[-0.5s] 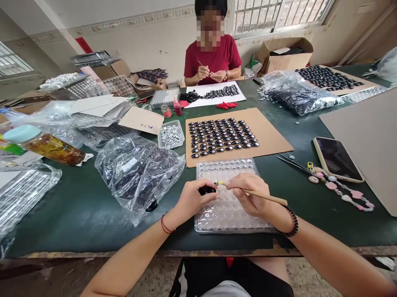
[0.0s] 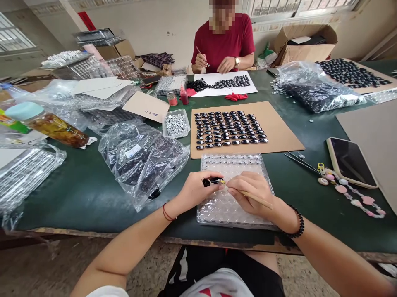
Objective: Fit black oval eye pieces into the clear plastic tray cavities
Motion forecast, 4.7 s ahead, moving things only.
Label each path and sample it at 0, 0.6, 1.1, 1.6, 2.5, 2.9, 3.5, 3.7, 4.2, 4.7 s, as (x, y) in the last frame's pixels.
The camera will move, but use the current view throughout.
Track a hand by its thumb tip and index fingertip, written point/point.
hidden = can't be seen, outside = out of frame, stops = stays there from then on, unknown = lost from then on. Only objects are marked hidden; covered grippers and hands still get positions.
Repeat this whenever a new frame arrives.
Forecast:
wooden pick-up stick: (248, 195) (247, 196) (244, 179) (226, 174) (253, 106) (251, 107) (225, 137) (215, 157) (225, 156) (231, 166)
black oval eye piece: hidden hidden hidden hidden (202, 157) (197, 158) (191, 161) (188, 163) (196, 167) (206, 179)
handful of black oval pieces: (206, 183) (207, 184) (205, 184) (208, 187) (197, 167) (192, 169) (186, 173) (186, 172) (190, 177) hidden
left hand: (221, 186)/(224, 178) (222, 187)/(224, 179) (221, 186)/(224, 183) (223, 190)/(227, 182) (202, 155)/(208, 157) unknown
right hand: (230, 189)/(228, 192) (231, 190)/(227, 193) (230, 181)/(229, 189) (223, 185)/(221, 179) (252, 109)/(251, 111) (250, 108)/(250, 110) (215, 140)/(217, 150) (207, 161)/(206, 166) (213, 159)/(213, 165) (221, 169)/(222, 173)

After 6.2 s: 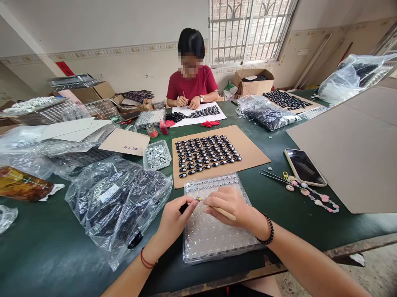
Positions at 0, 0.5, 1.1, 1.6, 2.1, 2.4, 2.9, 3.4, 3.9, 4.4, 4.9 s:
wooden pick-up stick: (218, 209) (223, 203) (222, 195) (224, 195) (235, 187) (232, 185) (223, 195) (220, 205) (220, 199) (224, 202) (221, 209)
black oval eye piece: (185, 206) (181, 206) (185, 209) (186, 209) (182, 205) (183, 206) (186, 208) (185, 207) (177, 201) (187, 206) (191, 208)
small silver disc: (197, 199) (199, 200) (193, 205) (194, 205) (203, 196) (201, 195) (196, 204) (194, 201) (198, 198) (195, 203) (196, 207)
left hand: (196, 203)/(199, 208) (194, 200)/(194, 207) (199, 206)/(202, 201) (200, 206)/(202, 201) (195, 201)/(197, 203) (169, 180)/(172, 182) (198, 205)/(201, 196) (194, 201)/(197, 210) (190, 196)/(189, 204) (199, 209)/(197, 207) (200, 212)/(202, 202)
right hand: (205, 210)/(206, 209) (209, 202)/(210, 206) (211, 199)/(209, 203) (214, 197)/(212, 202) (225, 188)/(219, 195) (223, 186)/(218, 192) (212, 198)/(211, 204) (206, 205)/(206, 209) (209, 200)/(209, 204) (211, 202)/(210, 207) (207, 211)/(206, 214)

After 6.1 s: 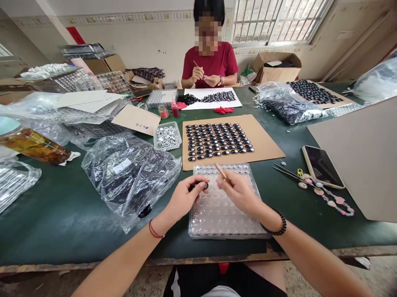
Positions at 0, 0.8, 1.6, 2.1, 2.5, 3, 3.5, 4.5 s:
wooden pick-up stick: (223, 174) (274, 137) (242, 111) (236, 117) (256, 124) (264, 150) (237, 174) (231, 191)
black oval eye piece: (204, 186) (258, 141) (237, 119) hidden hidden hidden hidden hidden
black oval eye piece: hidden hidden (194, 179) (193, 173) (191, 173) (194, 181) (197, 191) (196, 188)
handful of black oval pieces: hidden hidden (186, 192) (184, 184) (184, 185) (185, 190) hidden hidden
small silver disc: hidden hidden hidden hidden hidden hidden (217, 184) (210, 188)
left hand: (206, 183)/(208, 180) (187, 176)/(186, 167) (197, 176)/(201, 177) (193, 170)/(196, 172) (192, 171)/(195, 168) (197, 174)/(198, 171) (210, 189)/(210, 181) (207, 185)/(206, 191)
right hand: (219, 179)/(219, 188) (258, 143)/(258, 141) (238, 119)/(239, 119) (235, 120)/(236, 122) (250, 121)/(243, 132) (247, 151)/(247, 158) (224, 178)/(224, 186) (218, 192)/(216, 192)

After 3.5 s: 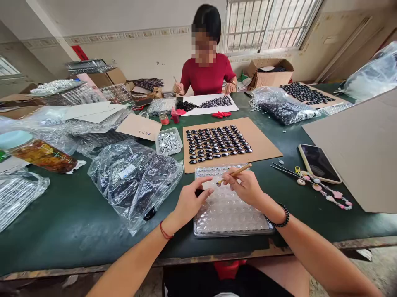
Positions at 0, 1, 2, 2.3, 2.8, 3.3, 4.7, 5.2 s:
wooden pick-up stick: (236, 173) (231, 190) (249, 175) (247, 182) (234, 193) (234, 196) (216, 181) (268, 134)
black oval eye piece: (199, 191) (198, 190) (194, 184) (193, 182) (209, 192) (209, 194) (211, 192) (260, 142)
handful of black oval pieces: hidden hidden hidden hidden hidden hidden (201, 197) (191, 186)
small silver disc: (218, 184) (211, 187) (218, 182) (215, 185) (214, 191) (213, 192) hidden hidden
left hand: (212, 190)/(211, 182) (209, 186)/(209, 192) (183, 162)/(189, 163) (206, 181)/(206, 183) (216, 196)/(217, 189) (217, 196)/(218, 190) (216, 197)/(218, 189) (192, 178)/(193, 169)
right hand: (225, 177)/(225, 186) (220, 191)/(218, 191) (239, 177)/(232, 179) (233, 184)/(227, 186) (221, 194)/(219, 196) (221, 196)/(219, 197) (216, 195)/(212, 188) (265, 142)/(262, 141)

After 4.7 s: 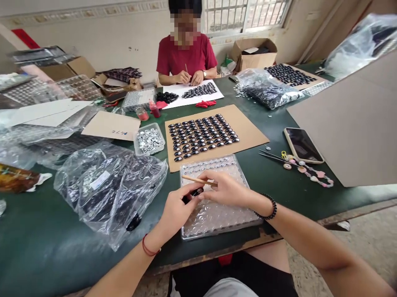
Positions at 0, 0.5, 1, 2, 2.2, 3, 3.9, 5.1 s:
wooden pick-up stick: (200, 181) (252, 121) (242, 131) (239, 139) (225, 166) (219, 187) (230, 177) (223, 196)
black oval eye piece: (197, 191) (246, 130) (243, 137) stops
black oval eye piece: hidden hidden (179, 178) (184, 194) (185, 198) (185, 198) (186, 195) (194, 194)
handful of black oval pieces: (186, 199) (174, 189) (173, 194) hidden hidden hidden hidden hidden
small silver disc: hidden hidden hidden (229, 157) (207, 182) (197, 196) (197, 189) (199, 193)
left hand: (202, 196)/(204, 187) (175, 180)/(174, 169) (182, 178)/(183, 169) (191, 183)/(186, 192) (196, 194)/(196, 194) (195, 192)/(194, 203) (197, 192)/(199, 187) (202, 198)/(203, 189)
right hand: (200, 196)/(196, 188) (250, 130)/(248, 129) (246, 134)/(243, 137) (229, 146)/(230, 154) (213, 171)/(214, 178) (205, 191)/(205, 195) (213, 180)/(211, 186) (207, 197)/(205, 200)

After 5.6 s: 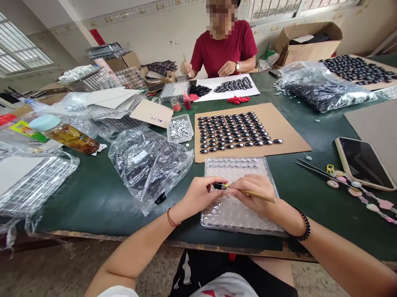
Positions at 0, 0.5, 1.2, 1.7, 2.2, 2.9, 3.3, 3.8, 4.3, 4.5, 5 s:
wooden pick-up stick: (250, 193) (250, 194) (232, 173) (233, 173) (229, 174) (230, 177) (237, 167) (298, 128) (290, 125) (284, 129) (279, 131)
black oval eye piece: (219, 186) (220, 186) (214, 182) (215, 177) (212, 177) (220, 185) (229, 175) (286, 132) (283, 131) (278, 134) (276, 135)
handful of black oval pieces: hidden hidden hidden hidden hidden hidden hidden (203, 179) (210, 185) (215, 193) hidden
left hand: (226, 192)/(227, 183) (226, 192)/(228, 184) (225, 186)/(225, 184) (220, 178)/(224, 172) (216, 176)/(220, 174) (229, 189)/(228, 178) (226, 188)/(227, 178) (210, 181)/(208, 163) (217, 194)/(218, 182) (224, 196)/(234, 196) (221, 194)/(227, 191)
right hand: (232, 191)/(231, 193) (232, 193)/(230, 195) (231, 177)/(233, 182) (230, 179)/(229, 183) (229, 181)/(230, 185) (227, 186)/(222, 184) (236, 173)/(231, 171) (288, 135)/(287, 133) (288, 132)/(285, 130) (284, 133)/(280, 133) (281, 134)/(276, 134)

